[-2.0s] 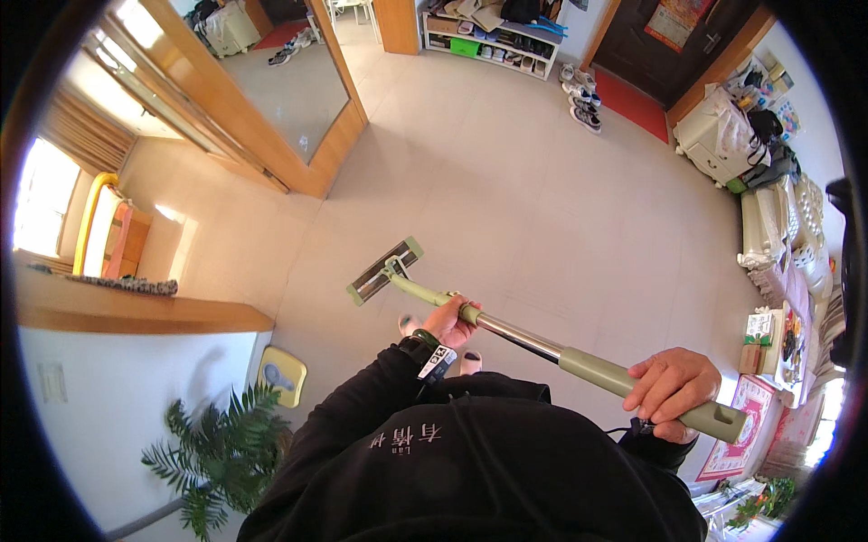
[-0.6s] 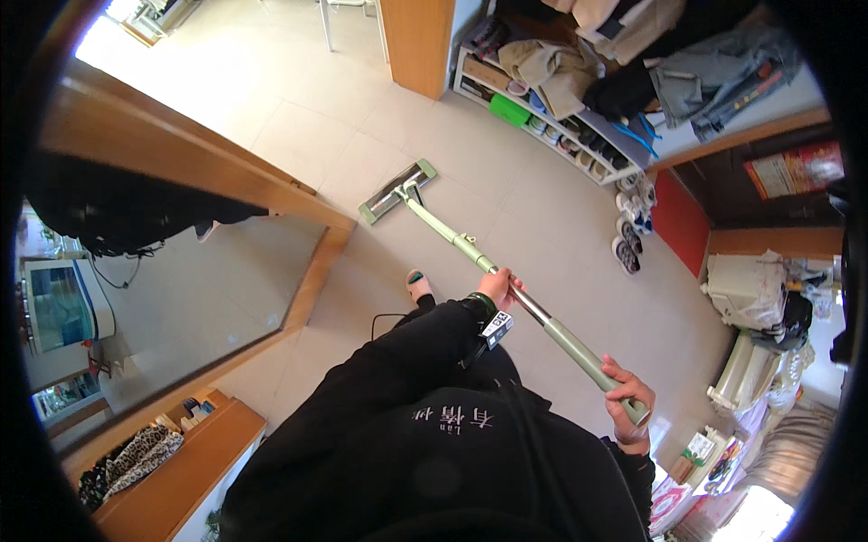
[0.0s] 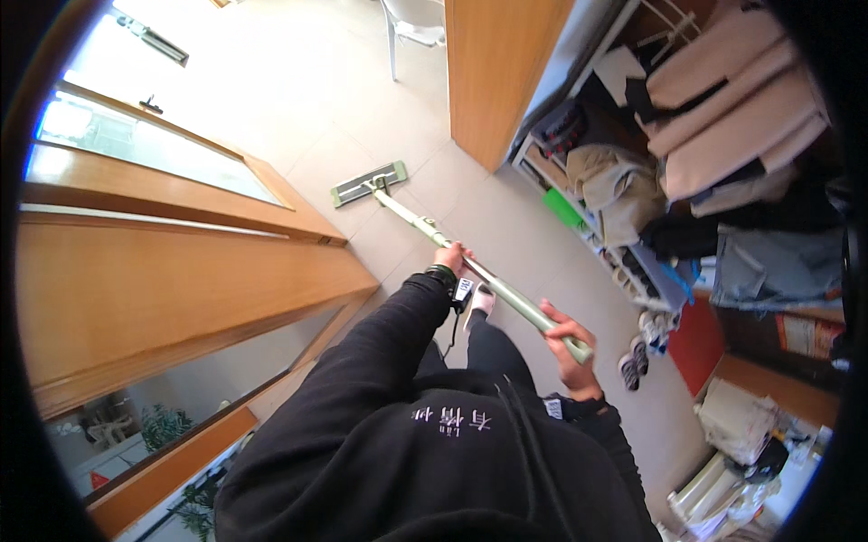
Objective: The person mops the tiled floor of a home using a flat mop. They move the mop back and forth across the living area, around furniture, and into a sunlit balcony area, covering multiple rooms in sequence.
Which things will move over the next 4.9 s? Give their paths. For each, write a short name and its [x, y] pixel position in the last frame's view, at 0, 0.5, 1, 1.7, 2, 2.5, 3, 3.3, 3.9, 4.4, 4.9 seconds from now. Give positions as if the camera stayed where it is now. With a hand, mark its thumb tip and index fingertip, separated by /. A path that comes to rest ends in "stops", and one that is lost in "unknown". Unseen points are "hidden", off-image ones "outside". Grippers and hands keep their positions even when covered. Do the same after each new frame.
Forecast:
green flat mop: [464, 260] [447, 178] [356, 91] [293, 27] [262, 19] [241, 11] [234, 4] [233, 15] outside [228, 8] outside
left hand: [455, 247]/[457, 249] [471, 198]/[472, 200] [379, 112]/[380, 113] [315, 48]/[316, 48] [286, 47]/[288, 46] [266, 35]/[269, 35] [253, 33]/[255, 33] [250, 47]/[252, 43] [235, 12]/[238, 11] [242, 30]/[244, 30] [230, 10]/[231, 9]
right hand: [548, 342]/[546, 340] [592, 226]/[593, 220] [411, 50]/[410, 50] outside outside outside outside outside outside outside outside

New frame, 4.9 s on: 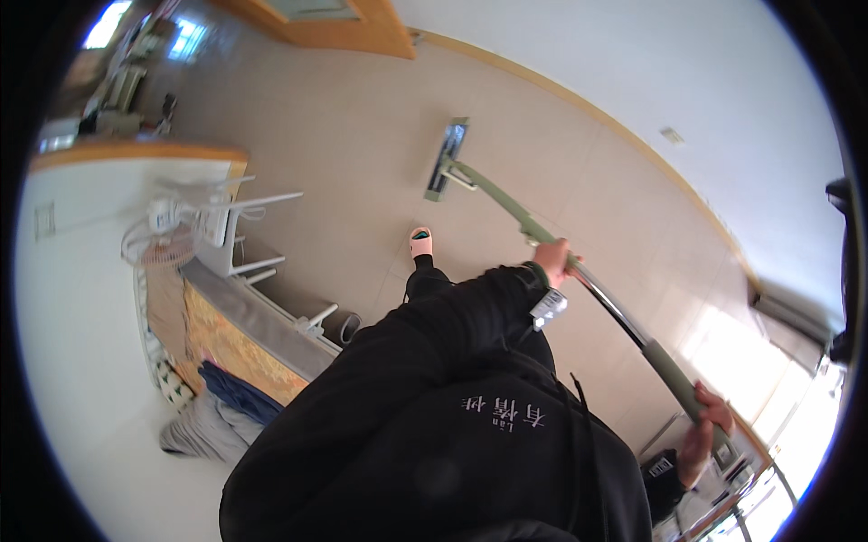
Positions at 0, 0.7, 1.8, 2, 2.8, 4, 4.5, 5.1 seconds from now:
green flat mop: [572, 264] [262, 164] [332, 154] [298, 154] [511, 259] [273, 243] [298, 255] [313, 251]
left hand: [561, 243]/[561, 248] [286, 155]/[290, 160] [383, 146]/[386, 152] [339, 145]/[342, 150] [535, 237]/[537, 245] [281, 236]/[284, 239] [314, 247]/[317, 251] [329, 243]/[332, 246]
right hand: [698, 422]/[695, 412] [267, 200]/[264, 191] [238, 218]/[286, 206] [282, 213]/[293, 205] [631, 454]/[640, 437] [301, 291]/[299, 283] [333, 316]/[340, 307] [354, 319]/[353, 305]

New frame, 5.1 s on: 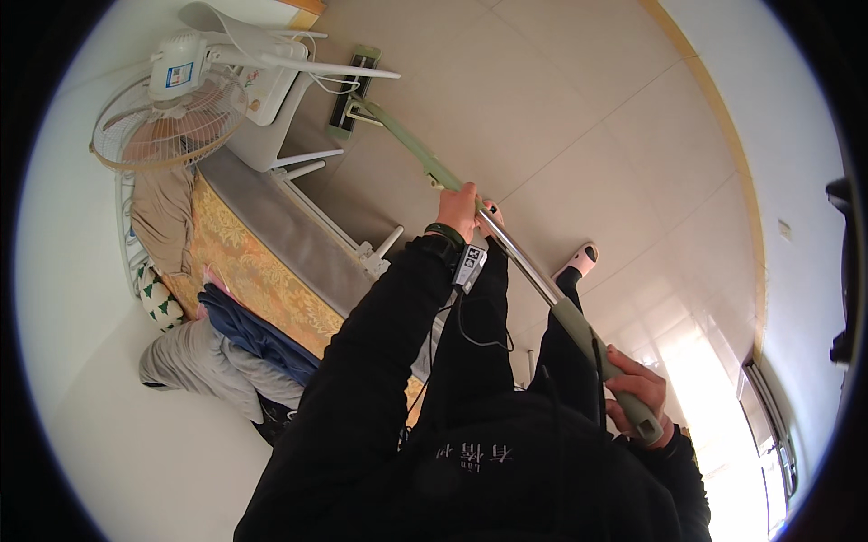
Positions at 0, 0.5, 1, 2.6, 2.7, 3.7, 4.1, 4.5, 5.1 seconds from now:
green flat mop: [481, 214] [388, 176] [490, 196] [453, 291] [443, 290] [546, 298] [698, 297] [696, 278] [723, 330]
left hand: [470, 185]/[472, 191] [370, 153]/[382, 165] [480, 161]/[487, 167] [466, 256]/[460, 249] [453, 248]/[453, 247] [521, 239]/[522, 247] [667, 237]/[665, 240] [642, 206]/[641, 211] [705, 294]/[702, 301]
right hand: [601, 398]/[607, 380] [499, 293]/[496, 274] [657, 384]/[664, 365] [625, 431]/[627, 409] [607, 421]/[607, 400] [702, 439]/[704, 427] [759, 467]/[767, 456] [758, 454]/[763, 445] [741, 513]/[745, 505]

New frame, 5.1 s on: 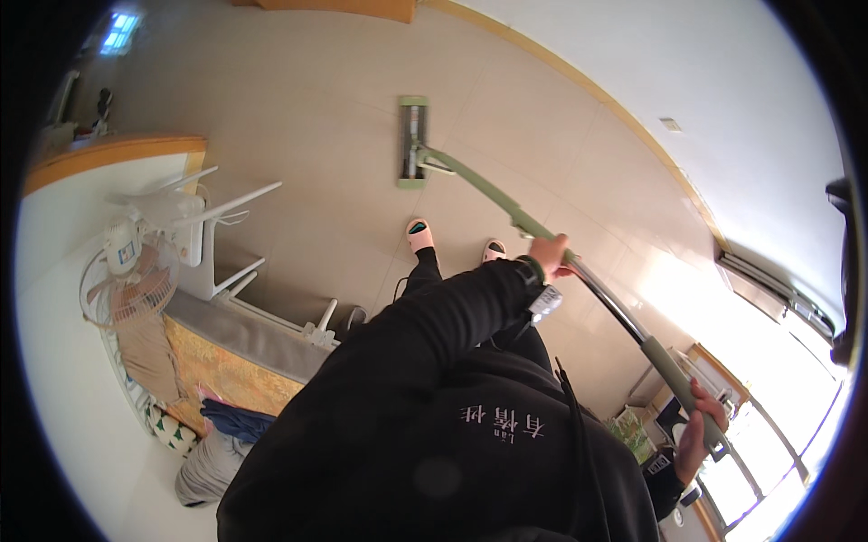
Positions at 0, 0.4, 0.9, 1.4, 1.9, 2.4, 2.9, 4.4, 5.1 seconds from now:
green flat mop: [572, 260] [556, 264] [579, 251] [677, 304] [628, 197] [679, 274] [657, 281] [582, 194] [684, 242]
left hand: [563, 237]/[566, 244] [541, 235]/[543, 244] [541, 220]/[539, 225] [657, 280]/[654, 285] [577, 166]/[576, 174] [659, 261]/[652, 266] [631, 266]/[625, 272] [523, 174]/[528, 180] [663, 228]/[666, 237]
right hand: [695, 413]/[698, 403] [696, 430]/[695, 418] [681, 368]/[685, 360] [726, 414]/[724, 409] [696, 315]/[702, 305] [718, 403]/[716, 400] [699, 408]/[699, 404] [706, 273]/[704, 261] [794, 336]/[790, 327]

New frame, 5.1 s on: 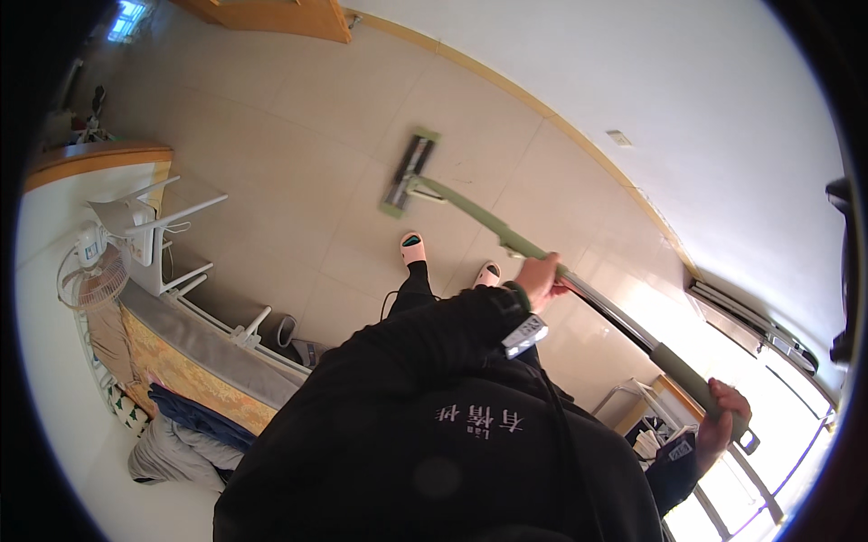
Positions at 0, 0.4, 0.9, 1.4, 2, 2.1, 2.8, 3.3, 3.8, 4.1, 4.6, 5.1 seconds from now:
green flat mop: [563, 274] [386, 263] [586, 275] [380, 325] [359, 356] [363, 364] [326, 368] [360, 356] [311, 359] [355, 350] [362, 337] [464, 296]
left hand: [553, 255]/[557, 266] [362, 237]/[370, 244] [561, 247]/[565, 252] [358, 287]/[372, 290] [363, 321]/[370, 322] [368, 329]/[375, 330] [331, 339]/[335, 338] [371, 317]/[377, 314] [314, 334]/[320, 333] [356, 320]/[362, 319] [371, 304]/[378, 304] [462, 263]/[470, 268]
right hand: [724, 411]/[721, 397] [518, 314]/[509, 301] [717, 346]/[716, 334] [508, 373]/[494, 369] [478, 414]/[470, 404] [480, 423]/[473, 412] [389, 394]/[377, 397] [474, 436]/[482, 414] [363, 382]/[353, 380] [435, 381]/[424, 376] [498, 399]/[494, 385] [637, 377]/[633, 364]

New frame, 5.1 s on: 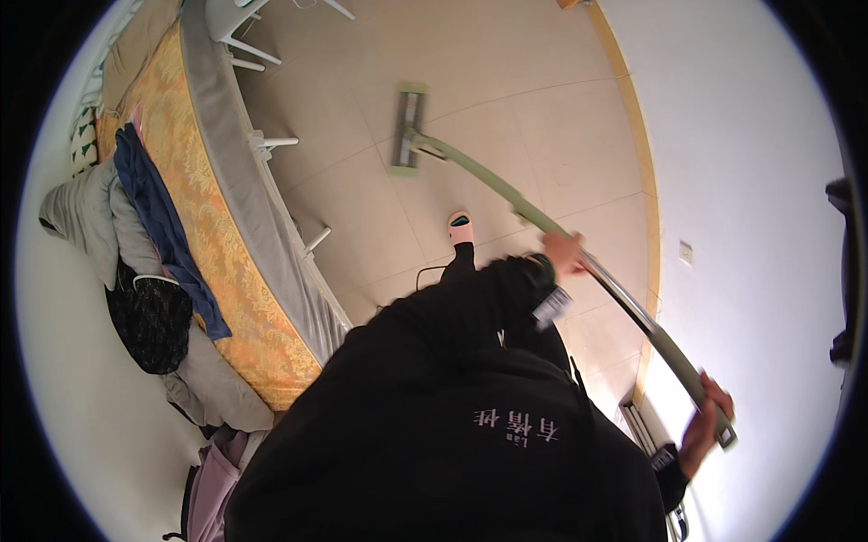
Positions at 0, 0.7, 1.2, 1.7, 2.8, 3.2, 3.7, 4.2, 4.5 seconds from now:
green flat mop: [585, 259] [485, 187] [579, 253] [648, 350] [544, 339] [566, 350] [510, 385] [439, 344] [459, 352]
left hand: [575, 234]/[574, 243] [451, 164]/[457, 173] [551, 222]/[550, 238] [637, 325]/[633, 334] [510, 289]/[514, 293] [548, 311]/[551, 315] [485, 343]/[488, 348] [404, 309]/[405, 312] [431, 318]/[431, 319]
right hand: [708, 403]/[710, 392] [631, 319]/[633, 302] [659, 379]/[663, 369] [677, 471]/[681, 462] [635, 421]/[637, 415] [661, 438]/[664, 429] [632, 444]/[632, 439] [536, 394]/[534, 391] [560, 407]/[559, 404]

